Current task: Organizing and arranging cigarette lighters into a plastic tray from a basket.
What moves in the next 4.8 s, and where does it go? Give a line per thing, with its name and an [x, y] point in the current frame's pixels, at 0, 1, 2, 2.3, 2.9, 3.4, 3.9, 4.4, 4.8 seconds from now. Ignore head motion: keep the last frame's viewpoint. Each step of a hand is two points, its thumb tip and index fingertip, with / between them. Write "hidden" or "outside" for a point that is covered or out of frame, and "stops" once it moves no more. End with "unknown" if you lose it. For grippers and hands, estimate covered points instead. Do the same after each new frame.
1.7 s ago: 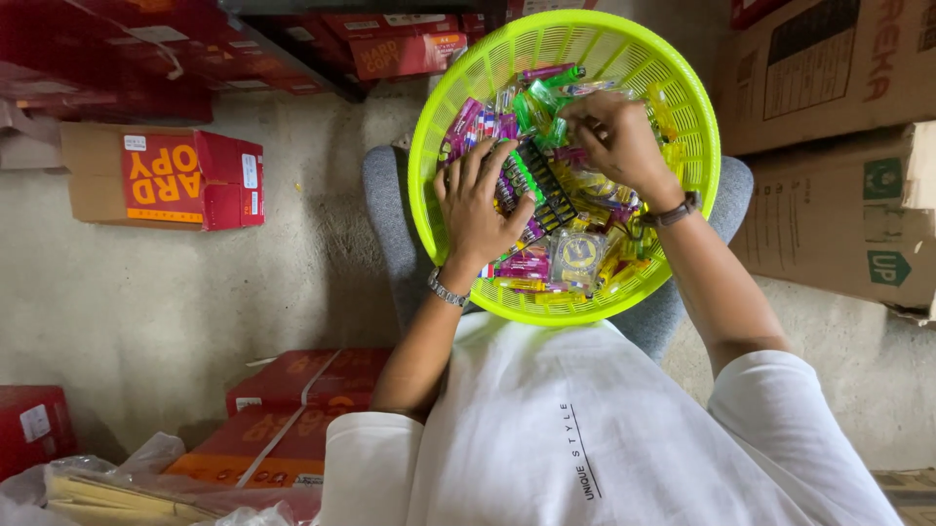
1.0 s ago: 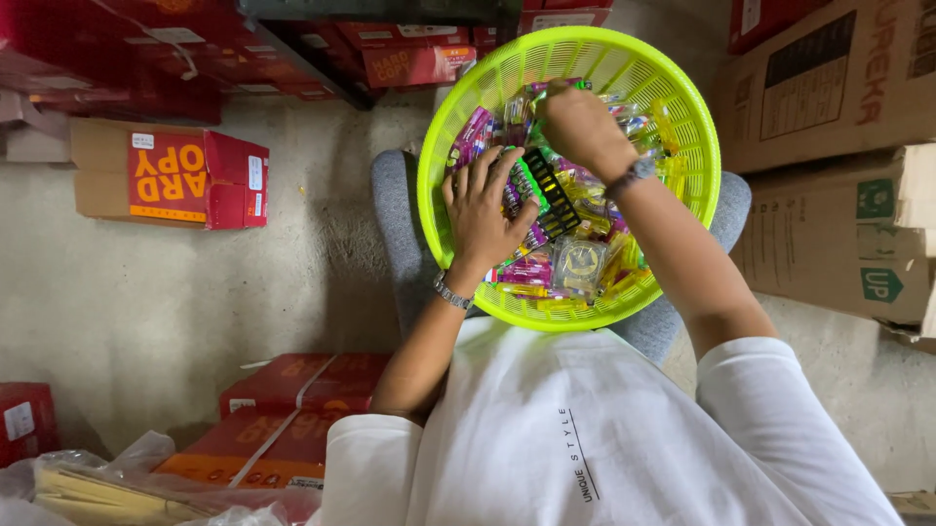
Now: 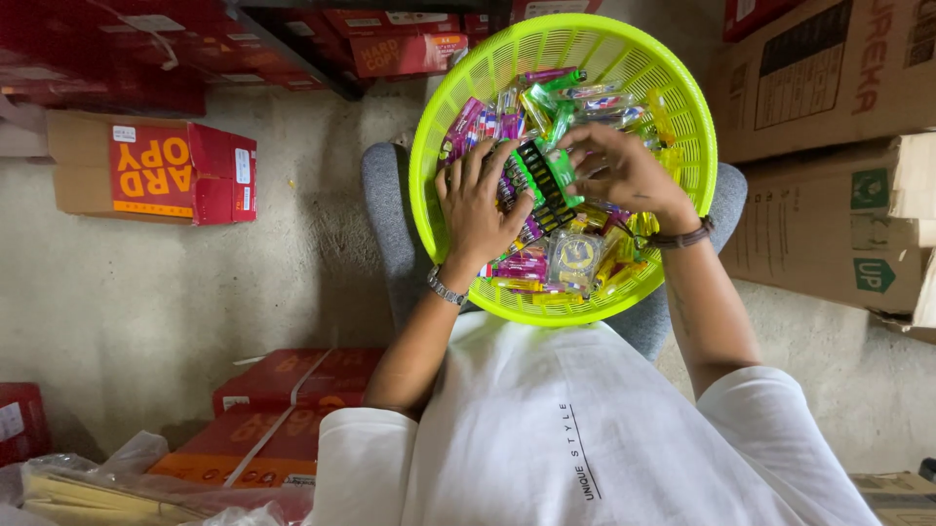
black plastic lighter tray: [529, 193] [524, 192] [528, 199] [528, 198] [542, 194] [566, 185] [568, 163] [558, 177] [556, 174]
green lighter: [565, 175] [553, 210] hidden hidden hidden hidden hidden hidden hidden
green lighter: [543, 99] [543, 99] [543, 101] [542, 103] [566, 139] [609, 206] [614, 173] hidden hidden
green lighter: [560, 121] [560, 121] [560, 121] [560, 121] [560, 121] [560, 121] [560, 121] [593, 119] [628, 117]
left hand: [532, 193]/[514, 140] [549, 198]/[513, 138] [546, 197]/[515, 142] [546, 197]/[515, 143] [551, 188]/[521, 136] [578, 188]/[547, 132] [592, 193]/[556, 133] [582, 200]/[541, 142] [584, 197]/[544, 140]
right hand: [569, 195]/[559, 151] [555, 213]/[555, 200] [562, 141]/[536, 125] [573, 137]/[539, 128] [573, 141]/[569, 101] [612, 202]/[606, 192] [633, 167]/[596, 149] [558, 92]/[554, 73] [642, 116]/[642, 94]

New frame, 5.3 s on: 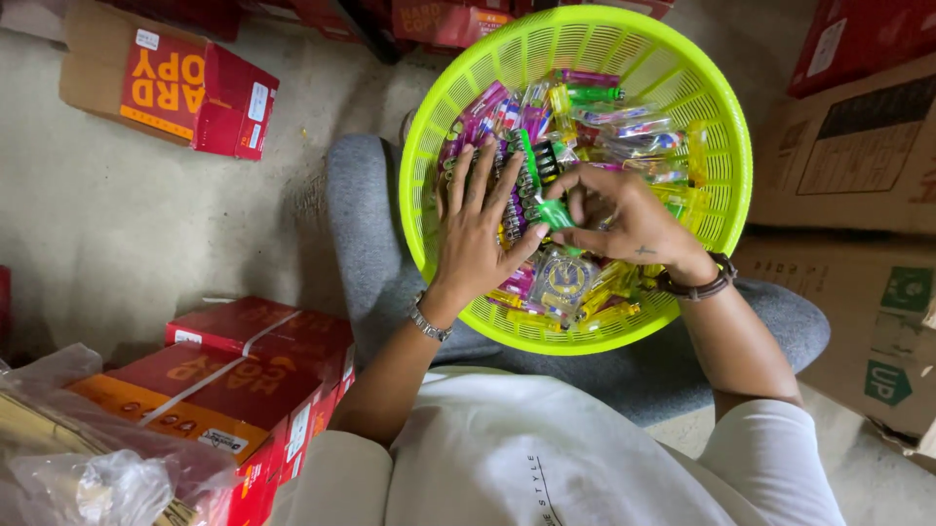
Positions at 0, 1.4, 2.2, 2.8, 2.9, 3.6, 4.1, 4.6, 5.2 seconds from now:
black plastic lighter tray: [518, 190] [524, 191] [541, 199] [543, 201] [545, 198] [542, 205] stops
green lighter: [554, 215] [550, 237] hidden hidden hidden hidden hidden hidden hidden
yellow lighter: hidden hidden hidden [601, 251] [612, 250] [587, 162] [578, 151] hidden hidden
left hand: [545, 225]/[517, 152] [548, 229]/[519, 152] [561, 255]/[554, 150] [583, 256]/[555, 145] [582, 252]/[557, 145] [580, 252]/[558, 151] [581, 253]/[570, 155] [586, 255]/[564, 147] [592, 250]/[562, 136]
right hand: [559, 239]/[553, 202] [571, 255]/[559, 239] [601, 255]/[612, 247] [612, 268]/[622, 248] [629, 270]/[625, 240] [599, 172]/[603, 155] [599, 183]/[577, 140] [600, 194]/[596, 158] [603, 230]/[605, 226]

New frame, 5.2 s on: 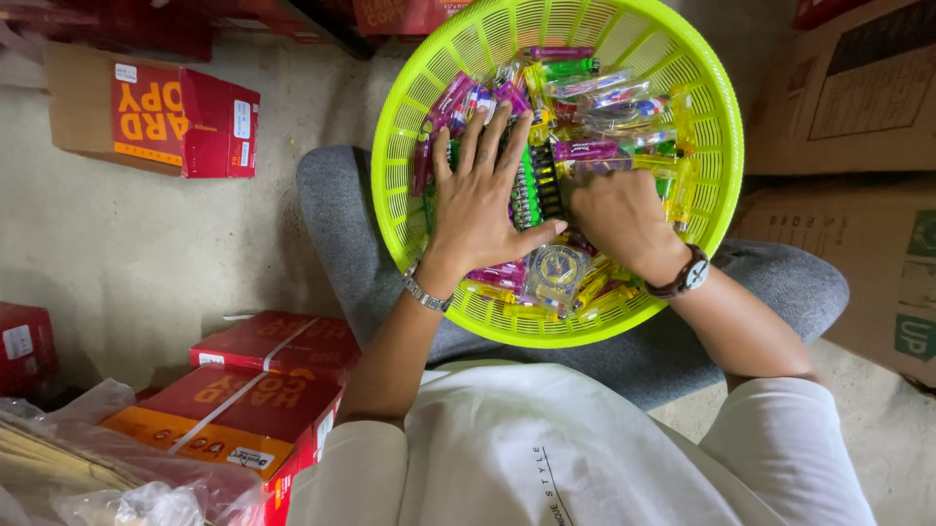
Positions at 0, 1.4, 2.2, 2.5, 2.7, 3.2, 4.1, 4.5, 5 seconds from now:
left hand: [569, 224]/[520, 110] [558, 223]/[525, 123] [560, 224]/[535, 121] [551, 234]/[531, 130] [545, 240]/[525, 138] [544, 238]/[524, 140] [554, 232]/[537, 129] [554, 230]/[537, 142] [556, 229]/[542, 135]
right hand: [584, 201]/[586, 196] [562, 150]/[546, 120] [579, 160]/[544, 138] [593, 180]/[579, 169] [592, 184]/[567, 169] [587, 200]/[592, 185] [563, 161]/[565, 148] [570, 152]/[565, 141] [578, 149]/[571, 132]

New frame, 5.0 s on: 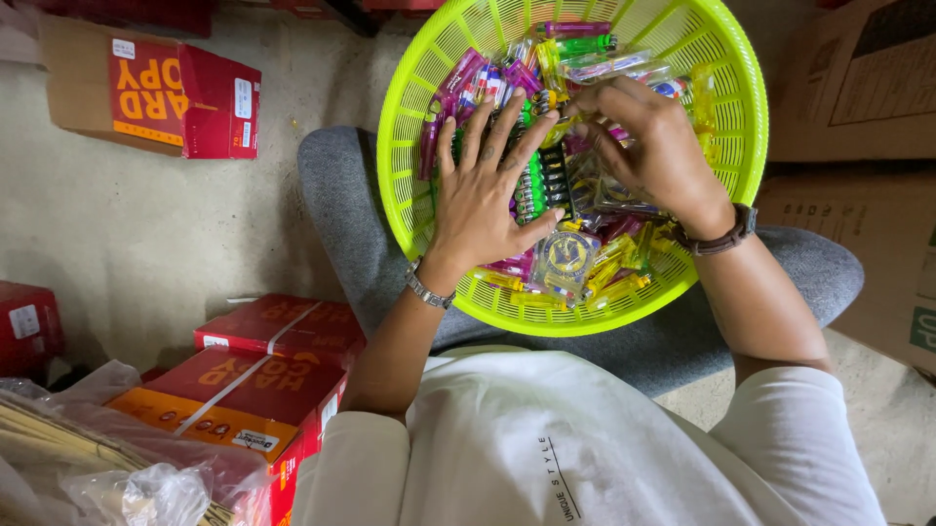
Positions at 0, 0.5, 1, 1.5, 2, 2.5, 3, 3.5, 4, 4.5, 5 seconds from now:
yellow lighter: hidden hidden hidden hidden [586, 225] [582, 225] [581, 152] [582, 147] [581, 144] [553, 139] [554, 143]
left hand: [560, 214]/[549, 114] [560, 209]/[546, 117] [565, 210]/[560, 122] [561, 214]/[560, 110] [560, 212]/[565, 120] [559, 208]/[551, 117] [560, 209]/[552, 118] [561, 211]/[556, 119] [566, 212]/[554, 121] [563, 207]/[543, 115] [559, 204]/[543, 137]
right hand: [586, 130]/[579, 111] [602, 137]/[587, 111] [582, 226]/[600, 216] [586, 232]/[598, 221] [597, 241]/[589, 211] [600, 240]/[598, 223] [594, 147]/[602, 116] [596, 142]/[606, 116] [592, 139]/[600, 111] [568, 150]/[574, 122] [574, 155]/[567, 136]

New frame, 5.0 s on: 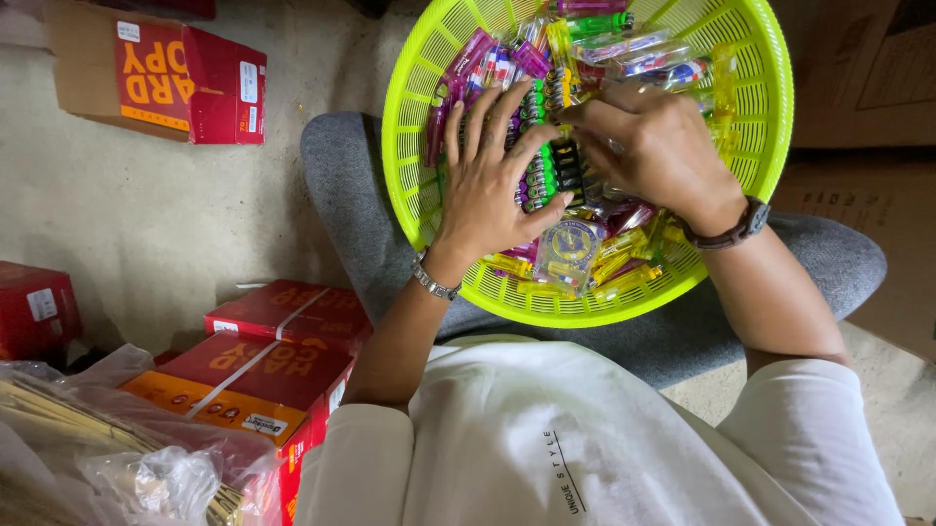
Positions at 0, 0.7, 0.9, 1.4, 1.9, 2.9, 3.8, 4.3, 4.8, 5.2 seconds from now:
yellow lighter: [509, 264] [501, 263] [523, 270] [583, 147] [566, 141] hidden hidden hidden hidden hidden
yellow lighter: [544, 289] [544, 289] [544, 289] [544, 289] [544, 289] hidden [598, 146] [600, 146] [588, 150] [583, 148]
left hand: [570, 193]/[554, 122] [568, 196]/[557, 132] [574, 194]/[561, 130] [571, 194]/[556, 130] [570, 196]/[555, 109] [567, 195]/[563, 117] [574, 198]/[559, 104] [576, 197]/[559, 110] [575, 204]/[573, 132] [577, 200]/[576, 131]
right hand: [586, 142]/[580, 122] [543, 279]/[539, 276] [550, 279]/[535, 263] [608, 156]/[610, 136] [596, 152]/[592, 139] [560, 297]/[566, 296] [623, 158]/[608, 128] [625, 154]/[619, 128] [608, 162]/[603, 147] [607, 165]/[582, 148]

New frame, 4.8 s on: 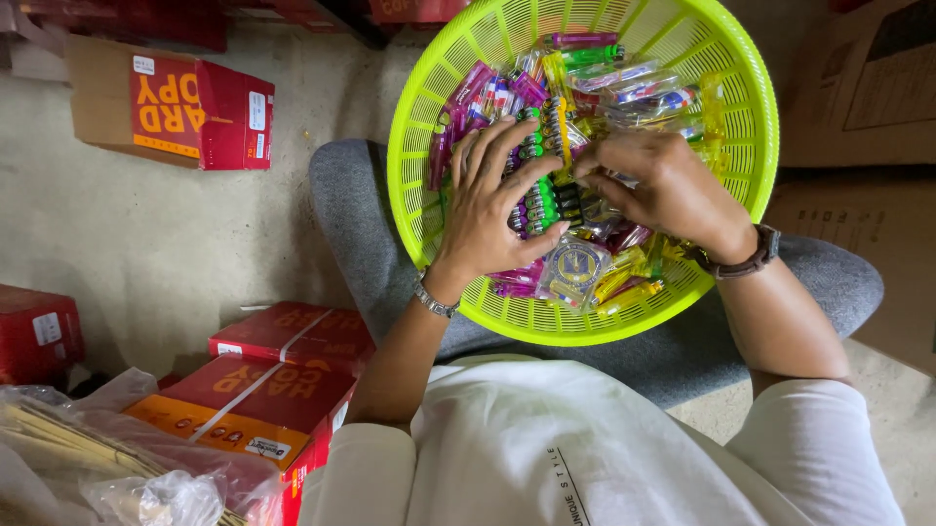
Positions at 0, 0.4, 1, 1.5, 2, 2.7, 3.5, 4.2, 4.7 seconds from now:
black plastic lighter tray: [526, 181] [526, 184] [508, 164] [501, 165] [516, 194] [541, 172] [544, 167] [536, 154] [534, 155]
yellow lighter: hidden hidden [624, 260] [615, 278] [668, 195] [590, 198] [577, 192] [580, 178] hidden
left hand: [562, 225]/[557, 158] [564, 221]/[559, 157] [548, 200]/[539, 134] [541, 206]/[534, 140] [529, 225]/[562, 171] [551, 220]/[579, 161] [559, 216]/[583, 158] [559, 236]/[579, 164] [557, 220]/[575, 172]
right hand: [591, 185]/[585, 171] [590, 188]/[565, 173] [623, 268]/[630, 249] [613, 290]/[617, 260] [670, 229]/[694, 189] [591, 214]/[613, 190] [588, 217]/[596, 200] [590, 216]/[583, 182] [679, 208]/[718, 182]

